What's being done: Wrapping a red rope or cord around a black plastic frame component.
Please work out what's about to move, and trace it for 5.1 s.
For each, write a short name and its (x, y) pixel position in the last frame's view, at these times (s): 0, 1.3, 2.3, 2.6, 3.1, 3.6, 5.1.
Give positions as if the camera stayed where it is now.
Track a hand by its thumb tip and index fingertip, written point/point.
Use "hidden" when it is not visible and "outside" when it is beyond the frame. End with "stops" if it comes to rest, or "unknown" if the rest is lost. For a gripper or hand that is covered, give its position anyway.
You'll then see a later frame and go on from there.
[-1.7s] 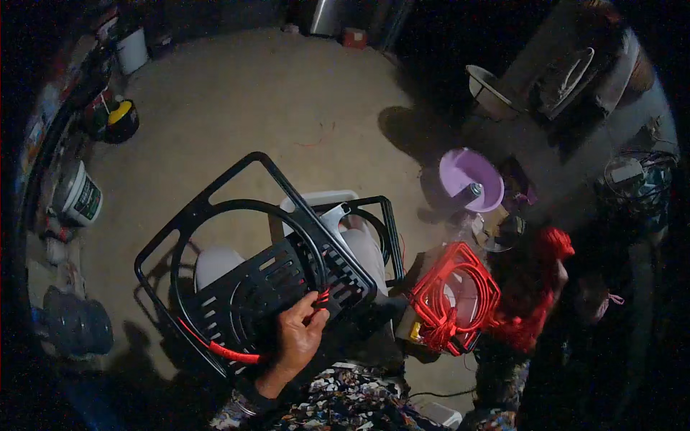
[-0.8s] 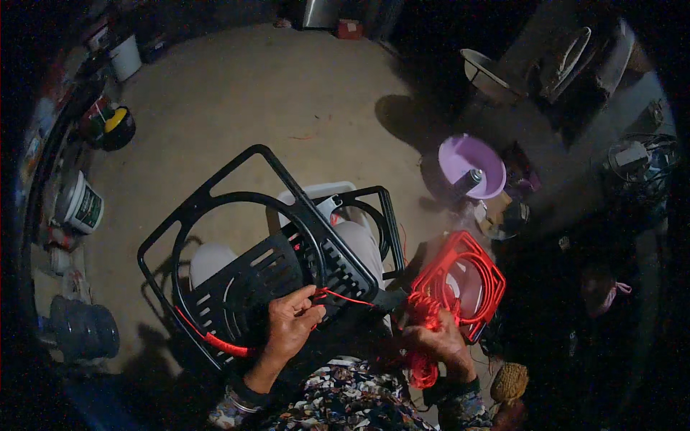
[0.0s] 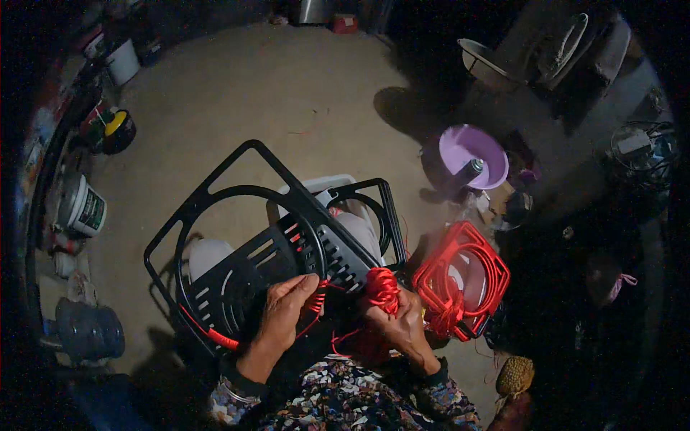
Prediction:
black plastic frame with ring: (254, 261) (266, 283) (271, 278) (273, 276) (269, 265) (268, 252) (241, 236)
bundle of red cord: (378, 302) (394, 288) (406, 294) (412, 292) (413, 291) (399, 294) (360, 281)
left hand: (316, 282)/(325, 283) (333, 298)/(340, 307) (333, 306)/(343, 310) (327, 302)/(338, 303) (341, 322)/(341, 321) (327, 303)/(324, 298) (322, 292)/(318, 287)
right hand: (363, 311)/(370, 288) (375, 284)/(387, 285) (391, 295)/(394, 289) (394, 296)/(393, 287) (392, 290)/(388, 283) (377, 294)/(377, 284) (364, 274)/(348, 247)

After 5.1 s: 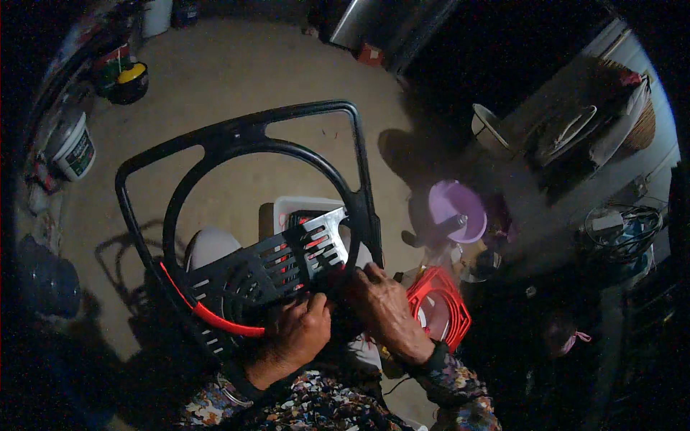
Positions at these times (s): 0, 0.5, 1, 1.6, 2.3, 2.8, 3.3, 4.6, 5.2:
black plastic frame with ring: (257, 235) (255, 238) (251, 249) stops
bundle of red cord: (356, 302) (325, 287) (316, 275) (360, 271) (420, 338) (341, 295) (323, 279) (279, 261) (435, 343)
left hand: (326, 305)/(323, 300) (317, 308)/(313, 307) (301, 326)/(301, 321) (317, 320)/(314, 309) (321, 305)/(315, 306) (312, 310)/(308, 305) (313, 311)/(308, 306) (303, 318)/(297, 317) (316, 302)/(310, 296)
right hand: (360, 296)/(351, 270) (347, 293)/(348, 277) (320, 277)/(311, 257) (376, 249)/(353, 237) (424, 324)/(420, 310) (337, 294)/(344, 279) (345, 293)/(342, 273) (298, 266)/(287, 245) (436, 341)/(436, 324)

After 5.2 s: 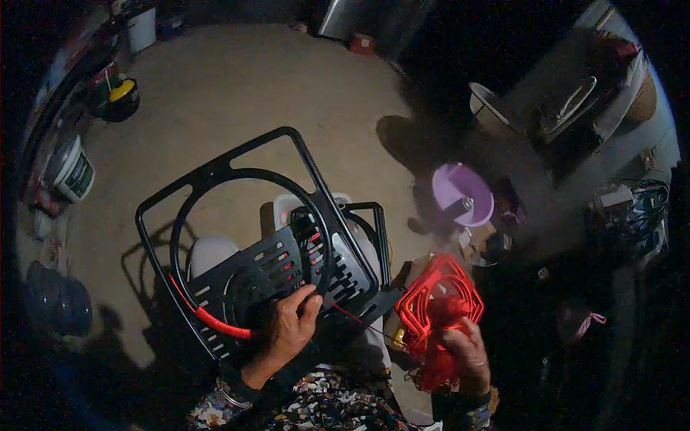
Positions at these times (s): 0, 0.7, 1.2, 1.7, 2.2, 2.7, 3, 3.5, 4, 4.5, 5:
bundle of red cord: (444, 336) (347, 288) (331, 277) (322, 278) (320, 270) (295, 262) (284, 264) (433, 282) (409, 300) (356, 292) (331, 281)
left hand: (320, 299)/(314, 293) (314, 302)/(310, 299) (315, 305)/(312, 299) (317, 308)/(312, 312) (308, 313)/(304, 315) (308, 315)/(301, 320) (311, 318)/(303, 322) (310, 295)/(305, 294) (318, 292)/(313, 294) (314, 297)/(309, 299) (314, 306)/(311, 306)
right hand: (444, 334)/(446, 315) (355, 292)/(361, 276) (349, 282)/(349, 264) (344, 284)/(348, 273) (335, 274)/(323, 249) (300, 262)/(291, 240) (298, 266)/(288, 242) (424, 289)/(415, 276) (401, 307)/(404, 291) (346, 283)/(356, 272) (350, 281)/(346, 267)

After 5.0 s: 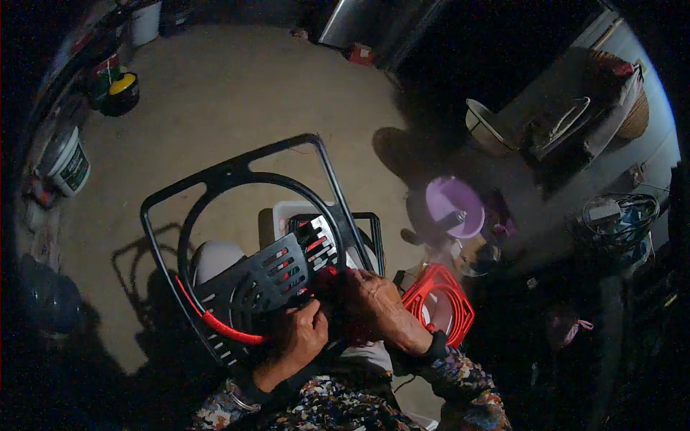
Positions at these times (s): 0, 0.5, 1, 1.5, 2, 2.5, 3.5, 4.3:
bundle of red cord: (334, 289) (319, 278) (287, 259) (408, 335) (341, 289) (356, 300) (312, 280) (392, 292)
left hand: (321, 313)/(317, 313) (307, 317)/(305, 311) (313, 321)/(314, 303) (319, 301)/(315, 303) (313, 304)/(309, 303) (321, 302)/(316, 303) (308, 317)/(307, 315) (317, 298)/(316, 294)
right hand: (353, 289)/(350, 275) (343, 284)/(329, 257) (293, 269)/(287, 243) (408, 335)/(403, 317) (337, 289)/(352, 279) (372, 312)/(368, 287) (345, 293)/(340, 251) (384, 307)/(380, 284)

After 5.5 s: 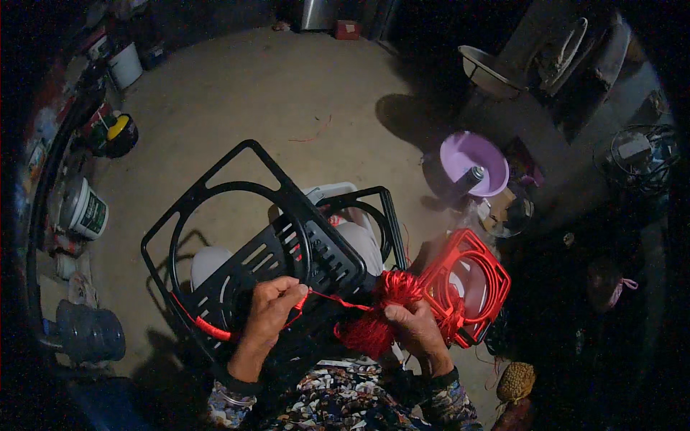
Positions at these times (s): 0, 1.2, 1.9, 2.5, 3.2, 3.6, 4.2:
black plastic frame with ring: (246, 256) (239, 258) (234, 260) (240, 264) (230, 261) (230, 262) (235, 263)
bundle of red cord: (386, 306) (340, 281) (295, 271) (295, 242) (486, 311) (330, 273) (318, 272)
left hand: (304, 287)/(305, 293) (310, 300)/(303, 300) (305, 307)/(305, 295) (310, 298)/(304, 293) (295, 285)/(297, 290) (299, 291)/(300, 291) (311, 300)/(308, 289)
right hand: (390, 303)/(383, 299) (359, 293)/(354, 274) (333, 283)/(323, 252) (293, 263)/(293, 232) (493, 295)/(491, 276) (341, 276)/(334, 255) (348, 289)/(335, 269)

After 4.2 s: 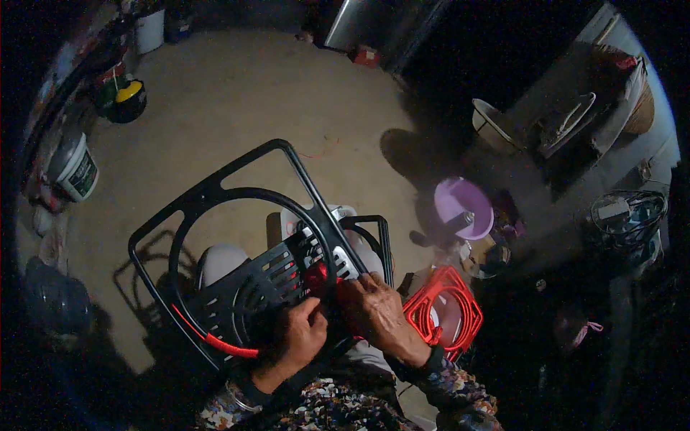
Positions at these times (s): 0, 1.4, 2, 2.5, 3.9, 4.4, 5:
bundle of red cord: (329, 286) (503, 326) (340, 303) (333, 301) (294, 274) (465, 320) (432, 326)
left hand: (323, 311)/(320, 301) (316, 303)/(315, 305) (320, 317)/(317, 308) (317, 314)/(312, 308) (300, 322)/(299, 305) (315, 302)/(313, 303) (317, 303)/(320, 308)
right hand: (355, 304)/(346, 285) (519, 310)/(498, 306) (348, 308)/(349, 294) (359, 314)/(346, 285) (306, 281)/(302, 261) (482, 300)/(467, 282) (438, 306)/(432, 307)

